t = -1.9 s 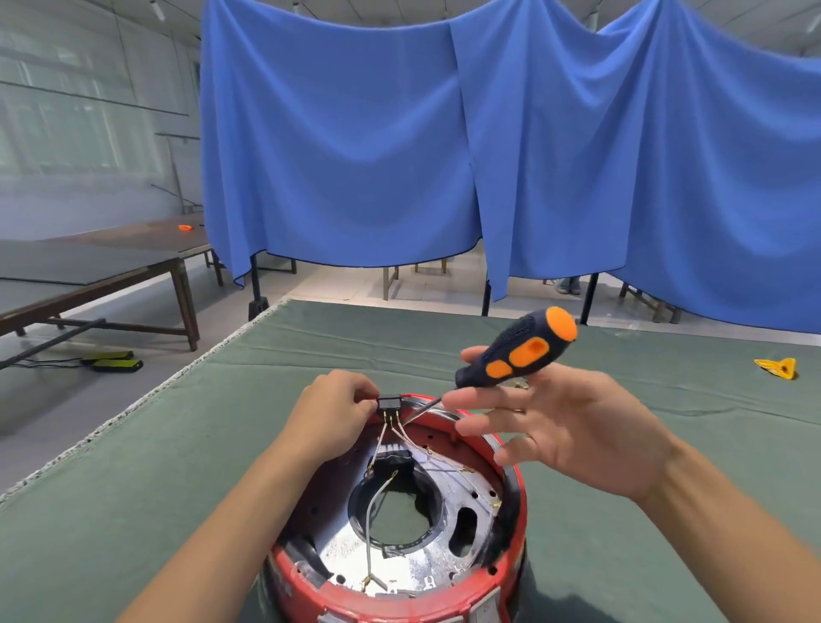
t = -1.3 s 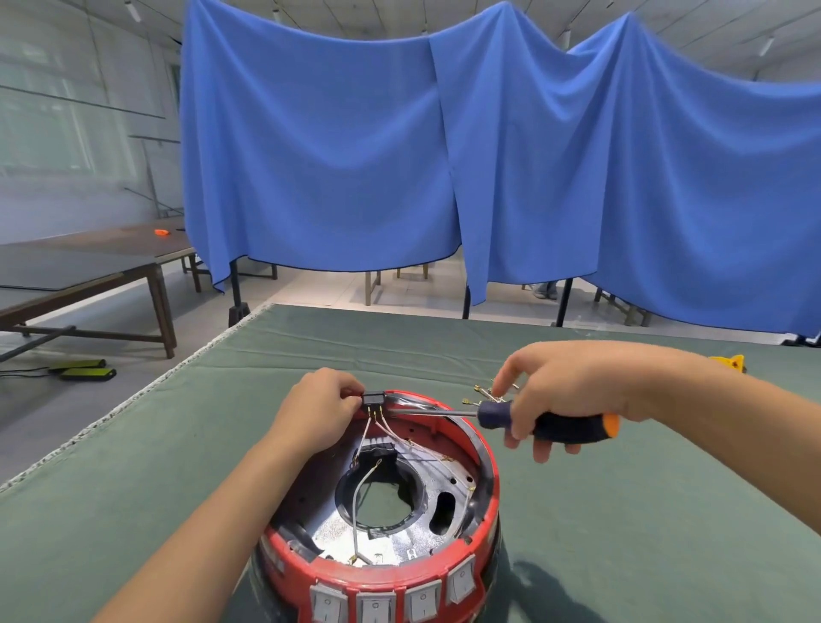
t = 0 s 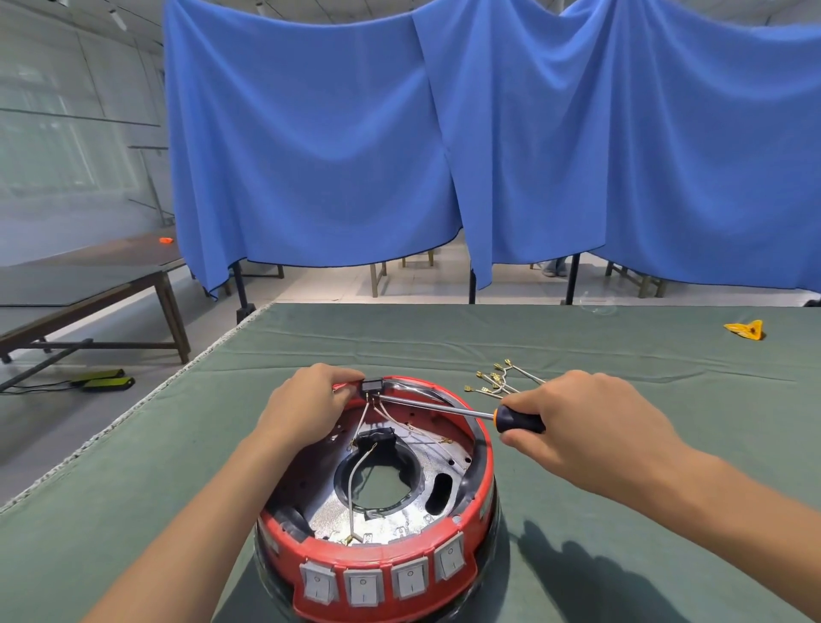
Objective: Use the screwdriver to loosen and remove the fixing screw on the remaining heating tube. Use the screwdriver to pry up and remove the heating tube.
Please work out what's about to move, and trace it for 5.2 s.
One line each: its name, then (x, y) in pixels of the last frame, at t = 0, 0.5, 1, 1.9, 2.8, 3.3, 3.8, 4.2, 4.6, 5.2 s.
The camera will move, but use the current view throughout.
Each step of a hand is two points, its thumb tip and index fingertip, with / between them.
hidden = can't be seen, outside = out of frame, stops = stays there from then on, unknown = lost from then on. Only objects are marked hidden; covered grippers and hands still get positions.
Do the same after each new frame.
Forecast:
black and orange screwdriver: (496, 417) (490, 416) (499, 393) (507, 394) (439, 390) (450, 392) (486, 349) (502, 343) (486, 327) (410, 365)
round red and black cooker base: (377, 495) (377, 495) (377, 495) (377, 495) (360, 494) (364, 492) (361, 480) (359, 481) (358, 474) (358, 491)
short white wire with brass terminals: (361, 421) (361, 421) (361, 421) (361, 421) hidden hidden (451, 383) (462, 373) (455, 375) hidden
left hand: (350, 384)/(366, 372) (350, 384)/(369, 376) (352, 384)/(369, 378) (341, 382)/(346, 382) (359, 437)/(366, 445) (375, 390)/(378, 396) (456, 379)/(459, 385) (380, 385)/(378, 362) (367, 374)/(371, 362) (321, 396)/(328, 384)
right hand: (495, 412)/(511, 409) (489, 409)/(500, 409) (496, 393)/(494, 379) (511, 402)/(502, 389) (439, 408)/(461, 394) (432, 400)/(475, 423) (460, 371)/(470, 381) (480, 365)/(481, 365) (471, 327)/(465, 347) (388, 365)/(408, 398)

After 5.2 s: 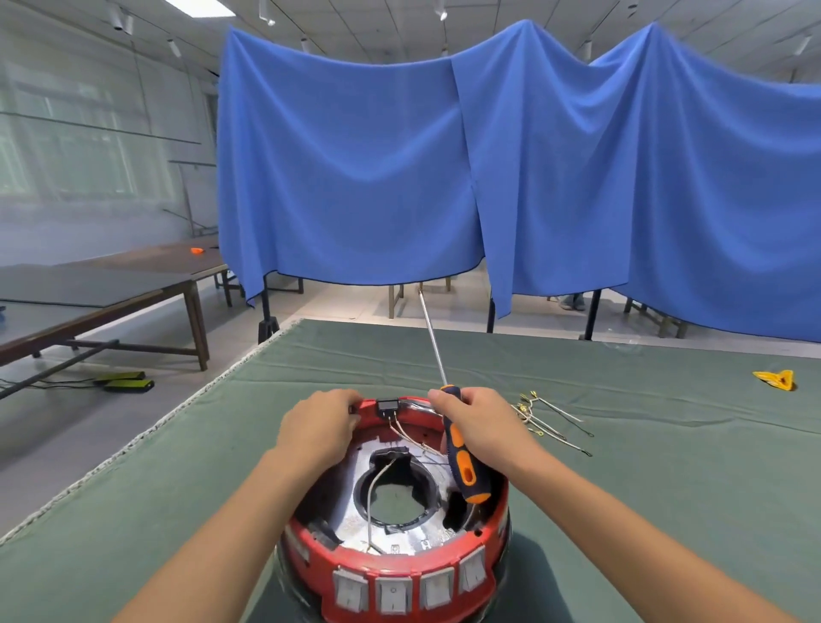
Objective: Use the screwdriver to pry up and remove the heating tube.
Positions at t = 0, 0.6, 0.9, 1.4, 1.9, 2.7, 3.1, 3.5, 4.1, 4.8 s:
black and orange screwdriver: (448, 389) (449, 397) (466, 409) (464, 422) (487, 425) (480, 422) stops
round red and black cooker base: (395, 507) (452, 466) (452, 452) (420, 447) (412, 445) (412, 454) stops
left hand: (356, 412)/(362, 402) (385, 412)/(362, 428) (374, 409)/(356, 405) (354, 396)/(346, 425) (332, 406)/(339, 422) (332, 401)/(337, 418) (330, 401)/(337, 420) (330, 403)/(335, 420) (329, 401)/(333, 422) (329, 402)/(326, 423)
right hand: (427, 387)/(444, 421) (436, 399)/(467, 422) (460, 408)/(489, 422) (458, 421)/(461, 413) (474, 431)/(488, 417) (466, 431)/(487, 434) stops

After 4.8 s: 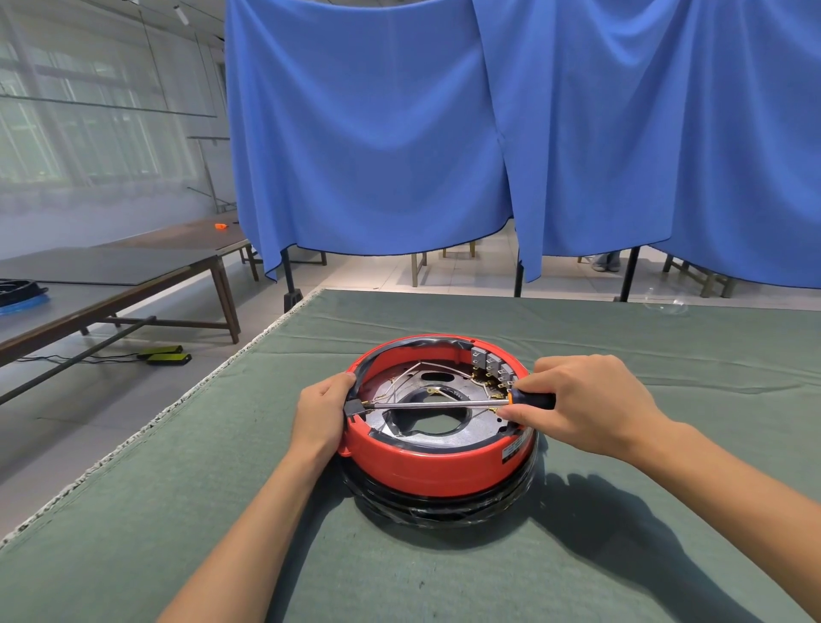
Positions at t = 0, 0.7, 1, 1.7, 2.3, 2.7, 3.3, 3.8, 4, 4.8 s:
black and orange screwdriver: (511, 401) (511, 401) (512, 409) (514, 424) (515, 427) (517, 428) (514, 421) (513, 427) (514, 429) (520, 418)
right hand: (496, 406)/(516, 407) (503, 408)/(511, 406) (498, 417)/(513, 409) (492, 419)/(536, 429) (492, 416)/(526, 425) (496, 416)/(529, 425) (491, 417)/(538, 426) (491, 417)/(527, 431) (492, 417)/(537, 436) (505, 415)/(534, 424)

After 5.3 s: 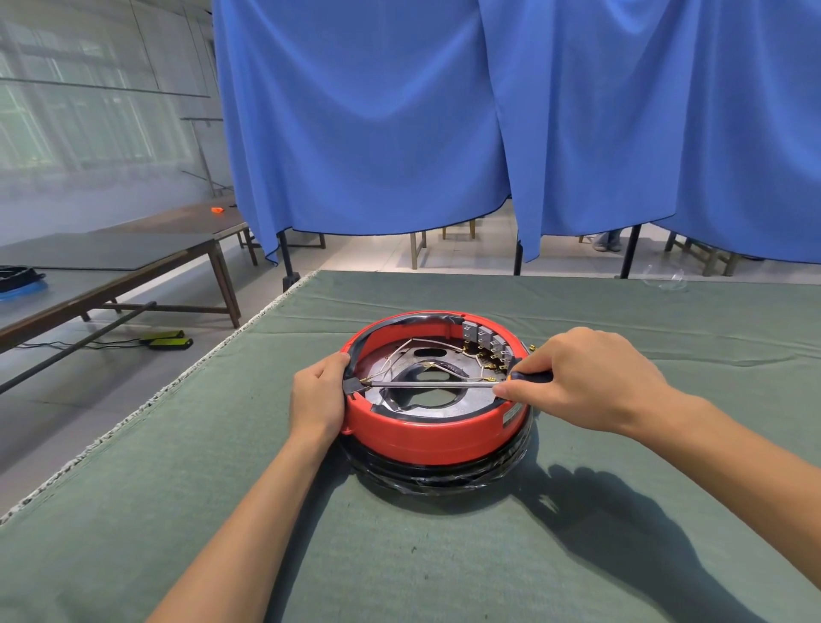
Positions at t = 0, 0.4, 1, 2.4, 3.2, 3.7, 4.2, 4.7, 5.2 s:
black and orange screwdriver: (509, 382) (509, 382) (508, 386) (500, 414) (517, 354) (507, 333) (498, 347) stops
round red and black cooker base: (437, 401) (438, 402) (437, 402) (431, 400) (446, 437) (456, 457) stops
left hand: (344, 355)/(354, 375) (344, 356)/(352, 377) (343, 356)/(348, 381) (346, 355)/(346, 376) (370, 359)/(381, 377) (404, 345)/(403, 330) (421, 400)/(418, 396) (404, 404)/(413, 397) (399, 395)/(400, 393)
right hand: (491, 378)/(509, 387) (489, 381)/(508, 388) (487, 381)/(509, 390) (478, 398)/(517, 416) (486, 355)/(527, 377) (496, 335)/(529, 348) (501, 349)/(521, 342) (505, 351)/(527, 348) (504, 350)/(525, 350)

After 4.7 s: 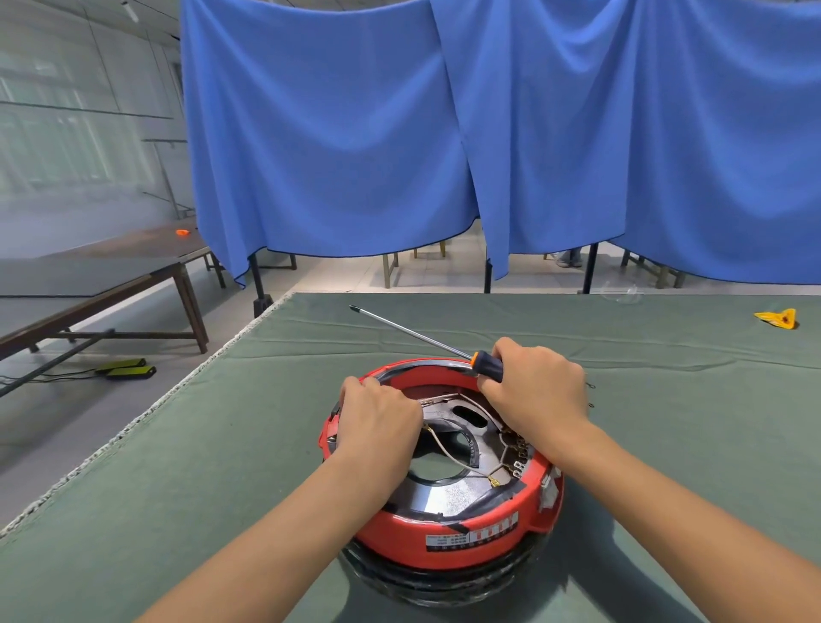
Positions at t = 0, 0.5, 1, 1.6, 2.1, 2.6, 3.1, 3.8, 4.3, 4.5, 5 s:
black and orange screwdriver: (476, 361) (473, 361) (472, 364) (472, 367) (473, 366) (471, 365) (510, 350) (484, 337) (525, 337) (535, 352) (492, 354)
round red and black cooker base: (441, 478) (442, 476) (443, 478) (440, 480) (442, 478) (442, 480) (433, 466) (419, 459) (419, 459) (402, 470) (406, 469)
white wire with brass terminals: hidden hidden hidden (424, 456) (421, 451) (435, 433) (457, 357) (472, 356) (509, 378) (511, 380) (480, 368)
left hand: (386, 422)/(394, 415) (381, 414)/(382, 412) (381, 410)/(390, 406) (391, 402)/(399, 399) (386, 425)/(394, 415) (407, 409)/(411, 404) (435, 343)/(436, 347) (458, 332)/(458, 342) (408, 331)/(421, 331) (400, 361)/(404, 360) (373, 374)/(391, 361)
right hand: (481, 367)/(501, 363) (479, 366)/(498, 365) (476, 369)/(497, 368) (477, 372)/(497, 371) (481, 372)/(500, 370) (479, 371)/(498, 371) (498, 350)/(512, 378) (481, 357)/(492, 370) (518, 358)/(530, 370) (534, 372)/(545, 381) (496, 375)/(507, 381)

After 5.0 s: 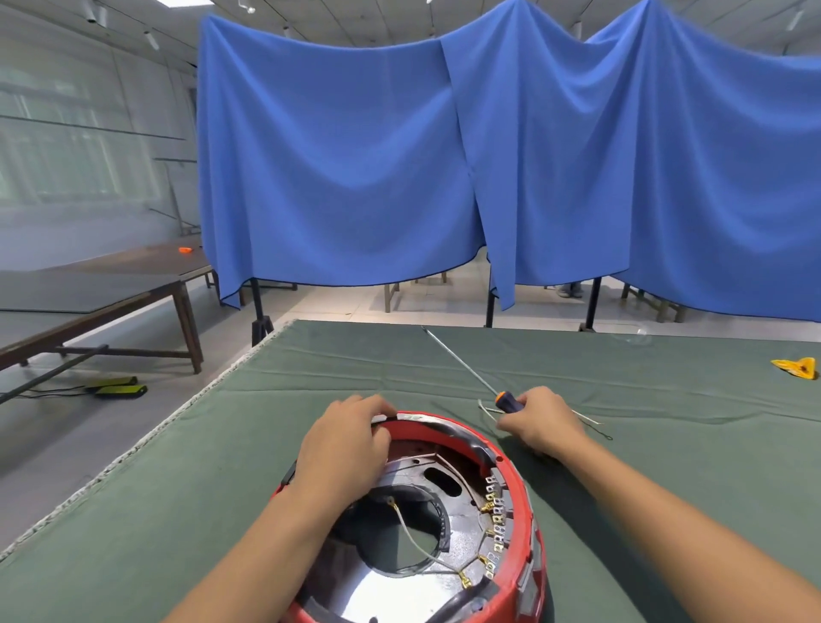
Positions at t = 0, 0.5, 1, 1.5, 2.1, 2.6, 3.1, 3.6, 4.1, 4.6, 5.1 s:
black and orange screwdriver: (502, 398) (459, 375) (535, 406) (531, 415) (470, 380) (481, 411) (482, 416) (494, 451) (489, 455) (485, 458) (482, 473)
round red and black cooker base: (410, 530) (407, 531) (406, 546) (413, 537) (420, 526) (425, 508) (426, 496) (432, 482) (430, 479) (431, 475) (426, 473)
left hand: (377, 421)/(396, 406) (335, 415)/(370, 412) (351, 431)/(363, 411) (349, 429)/(378, 405) (346, 426)/(378, 403) (329, 405)/(354, 392) (328, 424)/(340, 408) (331, 427)/(353, 405) (331, 426)/(352, 405) stops
right hand: (505, 422)/(517, 429) (445, 393)/(458, 408) (525, 433)/(539, 439) (539, 440)/(552, 444) (452, 406)/(465, 410) (459, 402)/(514, 450) (454, 416)/(493, 422) (470, 454)/(508, 451) (468, 456)/(509, 456) (459, 455)/(514, 467) (451, 460)/(520, 484)

